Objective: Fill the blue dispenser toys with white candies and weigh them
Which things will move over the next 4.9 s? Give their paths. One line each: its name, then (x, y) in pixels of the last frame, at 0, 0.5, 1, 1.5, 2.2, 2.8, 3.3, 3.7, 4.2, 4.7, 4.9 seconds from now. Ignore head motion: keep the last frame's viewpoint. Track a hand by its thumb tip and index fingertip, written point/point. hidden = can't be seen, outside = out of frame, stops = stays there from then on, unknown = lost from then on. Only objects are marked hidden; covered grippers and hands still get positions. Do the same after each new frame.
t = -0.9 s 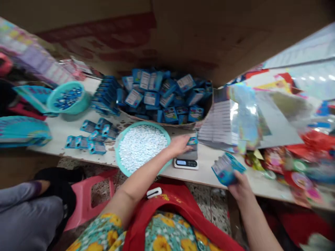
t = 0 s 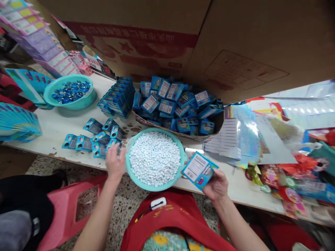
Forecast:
blue dispenser toy: (199, 171) (192, 172) (181, 159) (171, 158) (170, 153) (172, 146) (171, 145) (169, 149) (169, 148) (181, 148) (194, 155)
left hand: (126, 150)/(121, 143) (159, 147)/(154, 142) (161, 142)/(160, 143) (160, 136)/(159, 140) (160, 128)/(161, 134) (157, 124)/(163, 133) (159, 125)/(162, 134) (160, 127)/(163, 134) (163, 131)/(162, 132) (156, 128)/(159, 126) (169, 135)/(167, 135)
right hand: (212, 166)/(198, 156) (193, 166)/(189, 160) (178, 163)/(180, 155) (169, 163)/(169, 154) (168, 155)/(168, 148) (170, 149)/(170, 142) (169, 150)/(170, 143) (166, 152)/(168, 144) (166, 153)/(168, 145) (178, 153)/(181, 143) (191, 159)/(193, 149)

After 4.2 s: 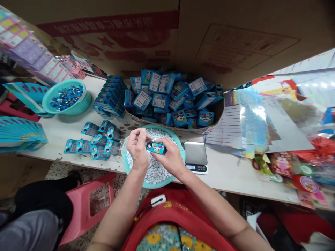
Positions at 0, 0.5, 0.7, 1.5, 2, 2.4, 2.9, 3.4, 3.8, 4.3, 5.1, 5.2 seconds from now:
blue dispenser toy: (156, 148) (164, 148) (180, 154) (163, 150) (158, 149) (158, 145) (158, 146) (159, 147) (165, 147) (169, 145) (199, 148) (199, 148)
left hand: (144, 131)/(144, 132) (136, 128)/(142, 126) (160, 133)/(159, 132) (140, 132)/(141, 137) (139, 128)/(140, 135) (141, 124)/(142, 132) (144, 125)/(145, 132) (149, 123)/(148, 131) (156, 123)/(154, 130) (157, 122)/(157, 126) (164, 101)/(157, 94) (164, 101)/(155, 96)
right hand: (153, 153)/(154, 144) (164, 153)/(166, 142) (178, 158)/(181, 147) (159, 156)/(160, 147) (155, 153)/(154, 145) (158, 151)/(157, 143) (157, 150)/(156, 143) (159, 150)/(158, 141) (167, 152)/(170, 141) (175, 149)/(178, 138) (216, 150)/(225, 141) (217, 151)/(226, 141)

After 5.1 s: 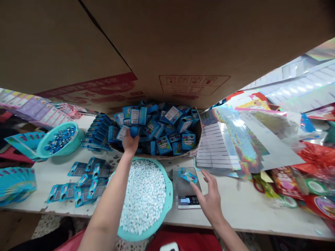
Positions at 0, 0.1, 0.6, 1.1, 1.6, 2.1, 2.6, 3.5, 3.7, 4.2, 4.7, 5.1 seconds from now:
blue dispenser toy: (135, 131) (133, 138) (156, 201) (169, 213) (144, 195) (130, 196) (131, 193) (125, 191) (124, 191) (132, 201) (142, 191) (127, 198)
left hand: (139, 135)/(133, 129) (133, 140)/(127, 135) (148, 193)/(155, 197) (134, 174)/(131, 171) (124, 178)/(126, 179) (102, 184)/(106, 191) (109, 174)/(114, 181) (101, 176)/(108, 175) (102, 175)/(110, 175) (134, 174)/(136, 172) (134, 174)/(134, 176) (106, 179)/(109, 182)
right hand: (194, 183)/(202, 170) (192, 186)/(199, 174) (149, 220)/(152, 186) (160, 220)/(166, 206) (135, 203)/(142, 192) (122, 206)/(125, 194) (125, 201)/(127, 190) (119, 197)/(123, 186) (118, 198)/(122, 186) (127, 208)/(132, 192) (137, 198)/(142, 186) (125, 203)/(128, 192)

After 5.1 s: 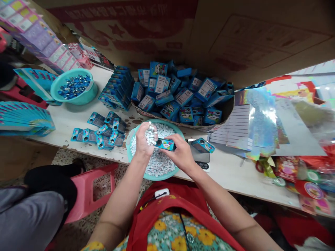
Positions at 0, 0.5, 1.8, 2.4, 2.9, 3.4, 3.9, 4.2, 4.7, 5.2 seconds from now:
blue dispenser toy: (203, 146) (203, 146) (203, 146) (203, 146) (203, 146) (203, 146) (196, 141) (177, 139) (182, 144) (210, 156)
blue dispenser toy: (165, 144) (162, 145) (165, 139) (167, 143) (236, 157) (230, 160) (232, 163) stops
left hand: (149, 124)/(149, 128) (148, 119)/(149, 129) (157, 115)/(159, 121) (160, 112)/(160, 118) (164, 137)/(162, 135) (159, 128)/(158, 131) (166, 125)/(173, 127) (160, 126)/(165, 130) (164, 136)/(161, 131) (139, 156)/(139, 153)
right hand: (161, 149)/(164, 141) (158, 148)/(161, 139) (163, 142)/(165, 134) (166, 145)/(169, 136) (236, 157)/(246, 154) (224, 158)/(241, 153) (193, 144)/(196, 136) (172, 145)/(175, 136) (179, 153)/(185, 143) (205, 162)/(212, 156)

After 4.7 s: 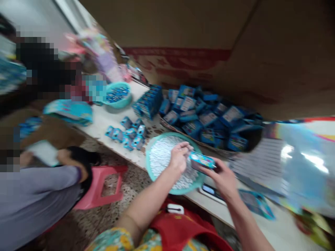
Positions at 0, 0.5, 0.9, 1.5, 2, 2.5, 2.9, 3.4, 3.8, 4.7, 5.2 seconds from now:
blue dispenser toy: (203, 162) (232, 184) (225, 175) (222, 172) stops
left hand: (190, 149)/(188, 144) (164, 161)/(164, 158) (146, 173)/(143, 169) (175, 188)/(167, 182) (164, 173)/(159, 169) (169, 175)/(164, 170) (178, 176)/(172, 171) (191, 176)/(185, 170) (191, 166)/(187, 160) (183, 155)/(181, 153) (198, 159)/(196, 155)
right hand: (202, 168)/(208, 161) (226, 186)/(235, 184) (229, 181)/(234, 175) (291, 241)/(296, 238) (275, 218)/(289, 220) (276, 217)/(293, 224) (280, 219)/(296, 226) (279, 219)/(294, 224) (277, 218)/(292, 223) (268, 217)/(282, 216) (273, 215)/(282, 216)

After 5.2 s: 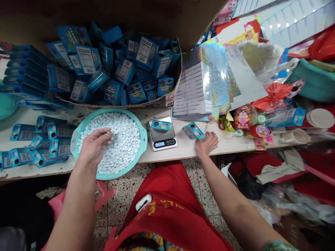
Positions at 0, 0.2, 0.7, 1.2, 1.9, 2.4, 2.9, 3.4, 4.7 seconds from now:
blue dispenser toy: (161, 126) (161, 126) (161, 126) (161, 127) (108, 131) (133, 124) (163, 127) stops
left hand: (111, 135)/(110, 130) (116, 132)/(116, 127) (113, 131)/(115, 127) (111, 129)/(113, 127) (55, 132)/(64, 133) (70, 134)/(71, 131) (86, 141)/(86, 137) (95, 140)/(95, 135) (140, 116)/(141, 124)
right hand: (202, 136)/(208, 133) (203, 136)/(208, 133) (208, 139)/(211, 136) (159, 131)/(165, 121) (76, 148)/(76, 133) (113, 135)/(122, 121) (163, 135)/(169, 122) (205, 136)/(208, 128) (214, 141)/(214, 139)

